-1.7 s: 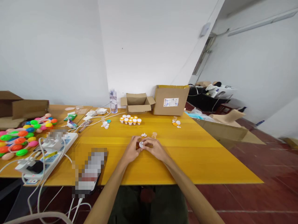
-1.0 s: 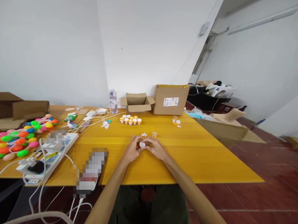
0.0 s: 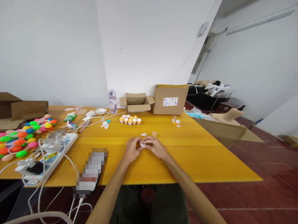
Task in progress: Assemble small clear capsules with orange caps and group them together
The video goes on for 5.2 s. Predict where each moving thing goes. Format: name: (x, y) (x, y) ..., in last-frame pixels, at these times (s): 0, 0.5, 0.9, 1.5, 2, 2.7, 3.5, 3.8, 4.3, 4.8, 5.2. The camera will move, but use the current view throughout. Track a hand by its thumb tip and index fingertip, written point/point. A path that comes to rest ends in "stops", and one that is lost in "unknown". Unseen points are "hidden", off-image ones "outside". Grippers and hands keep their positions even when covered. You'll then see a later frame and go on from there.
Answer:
right hand: (141, 146)/(140, 146) (142, 144)/(142, 141) (143, 143)/(141, 139) (142, 143)/(141, 139) (142, 143)/(141, 139) (142, 143)/(141, 140) (142, 144)/(140, 140) (142, 143)/(141, 141) (141, 144)/(141, 143) (139, 145)/(140, 144) (144, 139)/(143, 139)

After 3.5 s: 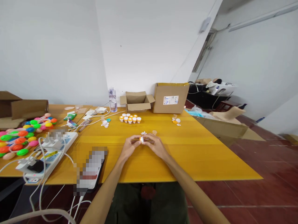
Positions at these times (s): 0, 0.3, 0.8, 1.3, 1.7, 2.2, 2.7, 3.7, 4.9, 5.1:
left hand: (143, 142)/(142, 138) (144, 142)/(142, 138) (144, 145)/(142, 140) (143, 146)/(142, 141) (139, 145)/(139, 141) (138, 144)/(139, 140) (139, 144)/(139, 140) (140, 145)/(141, 140) (141, 132)/(143, 132) (141, 131)/(143, 130)
right hand: (142, 142)/(140, 139) (142, 142)/(140, 139) (141, 142)/(141, 142) (139, 144)/(139, 143) (144, 138)/(142, 137) (149, 136)/(146, 136) (153, 136)/(150, 134) (154, 133)/(151, 130) (144, 131)/(141, 131) (144, 131)/(141, 131)

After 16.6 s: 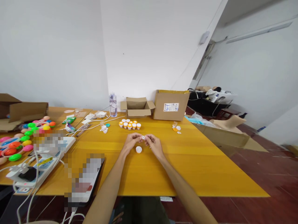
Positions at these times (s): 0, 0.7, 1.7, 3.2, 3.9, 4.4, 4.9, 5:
tiny white toy piece: hidden (149, 147) (144, 147) (145, 139) stops
right hand: (144, 136)/(143, 138) (147, 147)/(147, 148) (144, 147)/(143, 147) (144, 138)/(143, 139) stops

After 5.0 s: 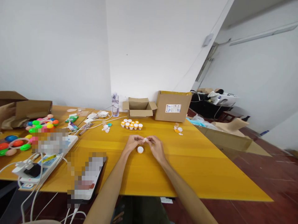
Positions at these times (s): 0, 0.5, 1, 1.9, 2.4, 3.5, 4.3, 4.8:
left hand: (146, 142)/(144, 141) (145, 140)/(143, 140) (145, 141)/(144, 140) (145, 141)/(144, 140) (145, 141)/(144, 140) (146, 150)/(146, 143) stops

